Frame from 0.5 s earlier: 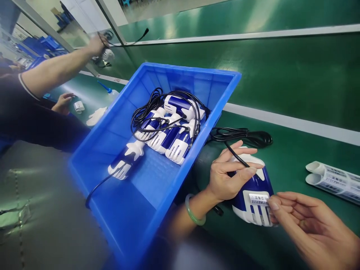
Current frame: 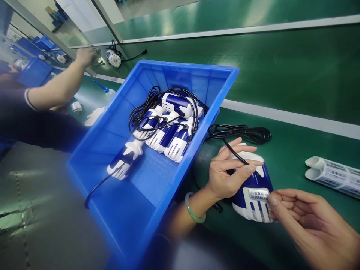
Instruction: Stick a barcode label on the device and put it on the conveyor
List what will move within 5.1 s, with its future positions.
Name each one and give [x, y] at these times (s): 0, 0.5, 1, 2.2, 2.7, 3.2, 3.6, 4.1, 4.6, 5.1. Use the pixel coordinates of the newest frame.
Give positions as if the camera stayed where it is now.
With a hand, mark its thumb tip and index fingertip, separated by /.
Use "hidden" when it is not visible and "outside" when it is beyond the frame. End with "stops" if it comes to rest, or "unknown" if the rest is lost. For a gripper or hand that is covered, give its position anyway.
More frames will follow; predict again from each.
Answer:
blue and white device with black cord: [252, 187] [253, 187] [256, 188] hidden hidden [297, 112] outside hidden hidden hidden
small barcode label: [259, 195] [259, 195] [259, 195] [257, 196] [272, 198] [286, 119] hidden hidden hidden hidden
curled sheet of barcode labels: [335, 176] [335, 176] [335, 176] [335, 176] [335, 176] [335, 176] [335, 176] [335, 176] [314, 189] [295, 201]
left hand: [259, 167]/[266, 168] [259, 167]/[265, 167] [259, 167]/[267, 168] [258, 167]/[266, 165] [275, 175]/[280, 170] [255, 179]/[258, 159] [250, 174]/[258, 160] [251, 170]/[262, 164] [257, 167]/[265, 167] [290, 194]/[286, 177]

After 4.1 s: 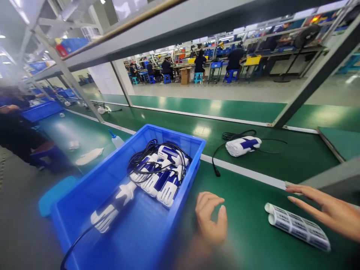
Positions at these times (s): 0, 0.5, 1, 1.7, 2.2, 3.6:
curled sheet of barcode labels: [297, 227] [285, 237] [273, 248] [270, 247] [264, 238] [263, 245]
left hand: [222, 209]/[227, 204] [227, 209]/[233, 209] [258, 239]/[251, 222] [256, 233]/[251, 237] [242, 218]/[239, 227] [254, 232]/[248, 234]

